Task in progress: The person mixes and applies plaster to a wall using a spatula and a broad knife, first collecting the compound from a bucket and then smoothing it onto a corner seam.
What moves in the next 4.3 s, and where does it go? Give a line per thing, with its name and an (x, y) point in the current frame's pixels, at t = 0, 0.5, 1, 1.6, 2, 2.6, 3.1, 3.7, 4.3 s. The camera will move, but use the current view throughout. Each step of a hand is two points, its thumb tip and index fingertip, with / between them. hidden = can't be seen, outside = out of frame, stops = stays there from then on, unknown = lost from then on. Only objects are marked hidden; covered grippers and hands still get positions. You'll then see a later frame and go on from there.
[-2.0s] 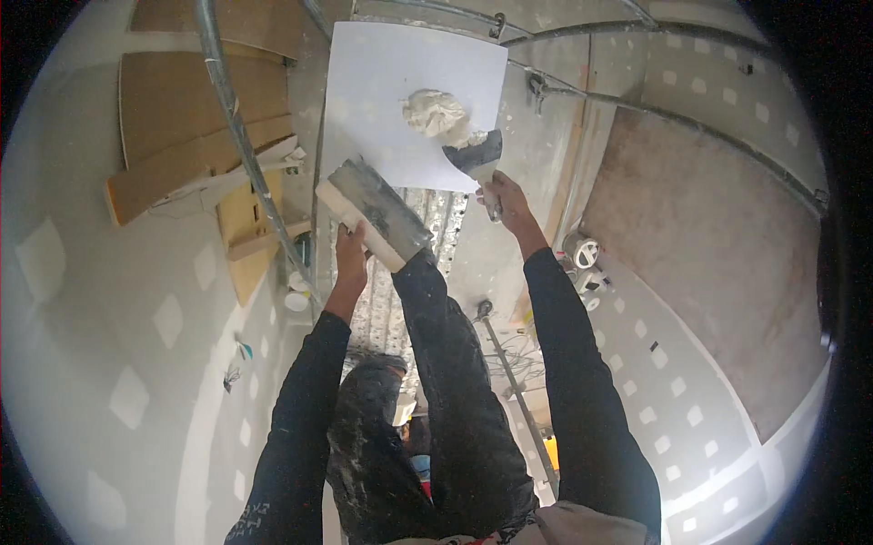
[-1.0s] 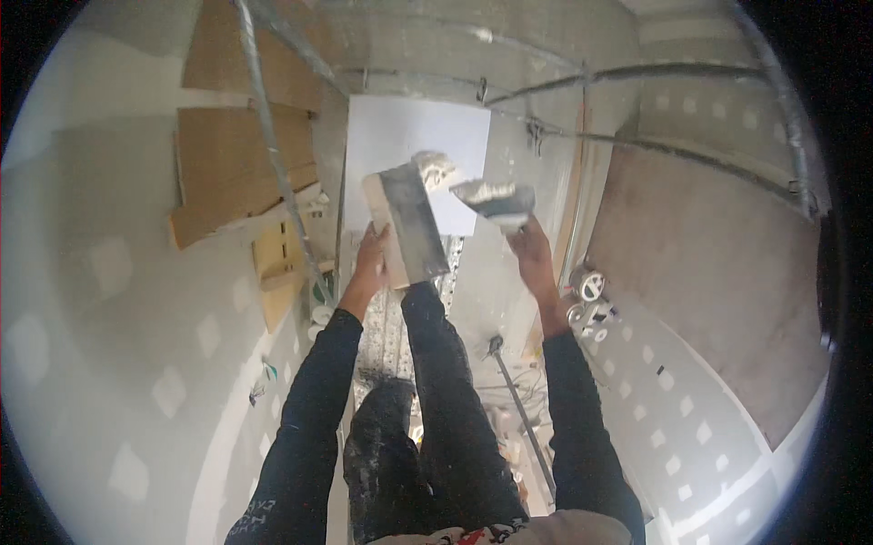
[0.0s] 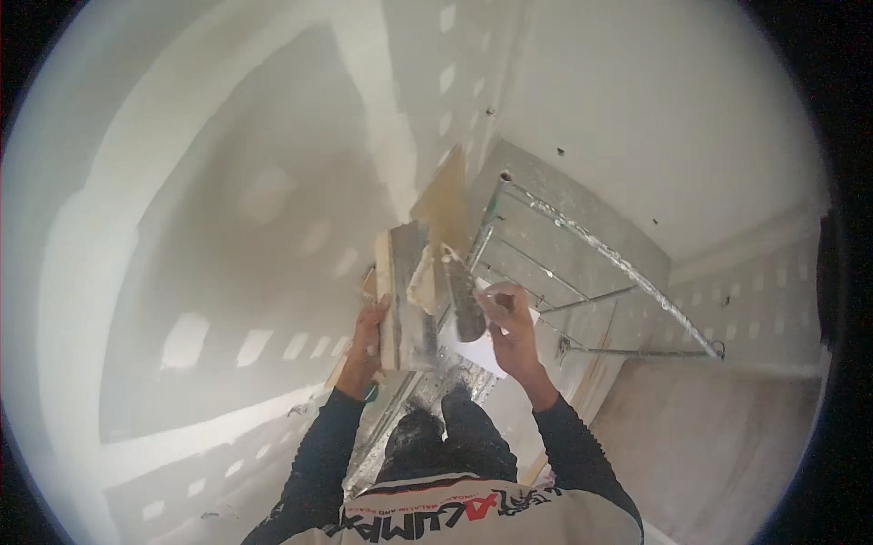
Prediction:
broad knife with long wooden grip: (406, 296) (282, 337) (278, 392) (208, 426) (242, 444) (223, 501) (255, 516) (253, 504) (239, 517)
plaster-stained metal spatula: (467, 296) (410, 364) (288, 398) (300, 418) (227, 443) (262, 459) (249, 465) (214, 468) (266, 478)
left hand: (384, 295)/(396, 295) (267, 352)/(264, 330) (253, 401)/(265, 383) (205, 450)/(198, 437) (225, 465)/(227, 445) (231, 517)/(220, 512) (253, 538)/(251, 520) (256, 529)/(248, 521) (251, 536)/(244, 528)
right hand: (491, 311)/(475, 293) (433, 392)/(424, 381) (341, 397)/(293, 383) (330, 432)/(324, 426) (259, 422)/(218, 423) (279, 453)/(281, 453) (264, 435)/(241, 462) (231, 471)/(216, 473) (283, 470)/(282, 469)

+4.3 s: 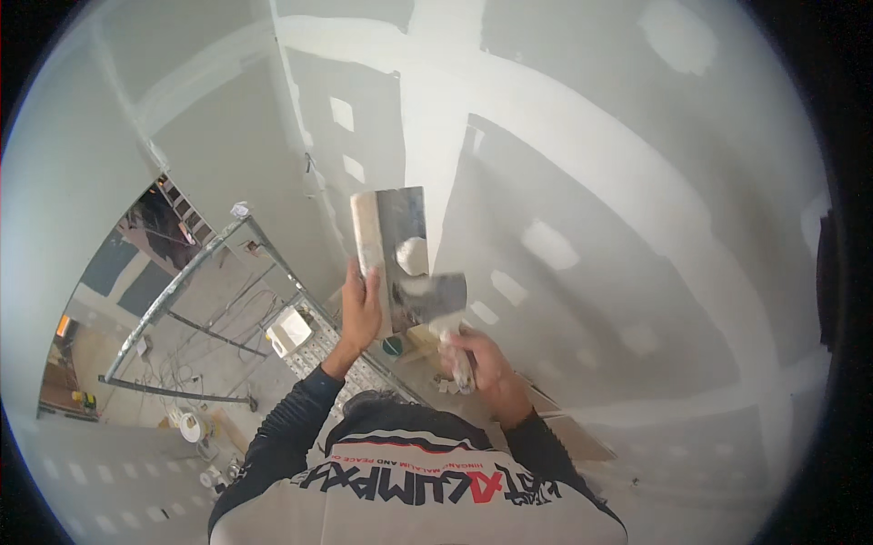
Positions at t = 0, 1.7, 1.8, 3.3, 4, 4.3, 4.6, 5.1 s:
broad knife with long wooden grip: (391, 259) (397, 241) (403, 247) (390, 252) (414, 219) (407, 254) (397, 253) (410, 257)
plaster-stained metal spatula: (438, 308) (440, 295) (445, 283) (414, 248) (455, 302) (482, 241) (440, 284) (431, 258)
left hand: (371, 266)/(370, 255) (371, 244)/(370, 231) (381, 249)/(380, 235) (365, 240)/(383, 238) (389, 220)/(395, 206) (383, 248)/(392, 236) (374, 232)/(390, 232) (386, 235)/(399, 233)
right hand: (451, 332)/(444, 326) (456, 322)/(448, 321) (457, 310)/(449, 310) (459, 273)/(433, 248) (460, 330)/(454, 320) (475, 282)/(469, 266) (481, 316)/(460, 283) (480, 286)/(453, 253)

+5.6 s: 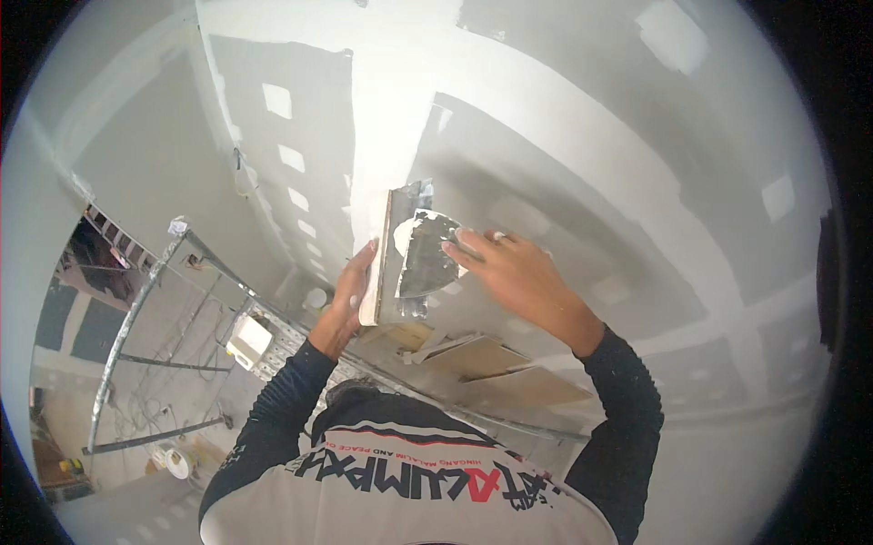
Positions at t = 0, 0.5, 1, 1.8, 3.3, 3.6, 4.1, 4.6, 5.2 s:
broad knife with long wooden grip: (397, 253) (386, 238) (428, 245) (366, 219) (307, 257) (331, 277) (266, 227) (232, 192) (210, 199)
plaster-stained metal spatula: (435, 253) (465, 252) (466, 232) (510, 278) (370, 303) (376, 227) (382, 223) (264, 194) (319, 117)
left hand: (375, 239)/(398, 239) (365, 232)/(390, 234) (410, 231)/(432, 240) (339, 214)/(355, 210) (288, 263)/(281, 250) (308, 281)/(303, 266) (237, 223)/(250, 219) (210, 195)/(215, 189) (186, 193)/(204, 193)
right hand: (487, 264)/(457, 243) (497, 275)/(479, 252) (490, 264)/(480, 232) (521, 304)/(509, 300) (390, 323)/(380, 319) (389, 260)/(376, 247) (393, 245)/(388, 221) (279, 205)/(274, 207) (323, 139)/(321, 131)

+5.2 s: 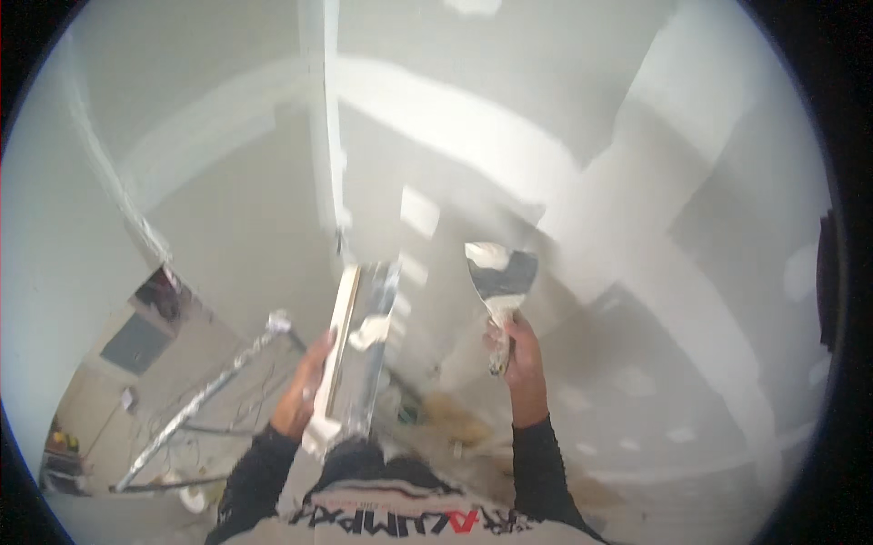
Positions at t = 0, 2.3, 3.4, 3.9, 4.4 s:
broad knife with long wooden grip: (357, 346) hidden hidden hidden (282, 295)
plaster-stained metal spatula: (501, 286) outside outside outside outside
right hand: (506, 318)/(498, 301) outside outside outside outside

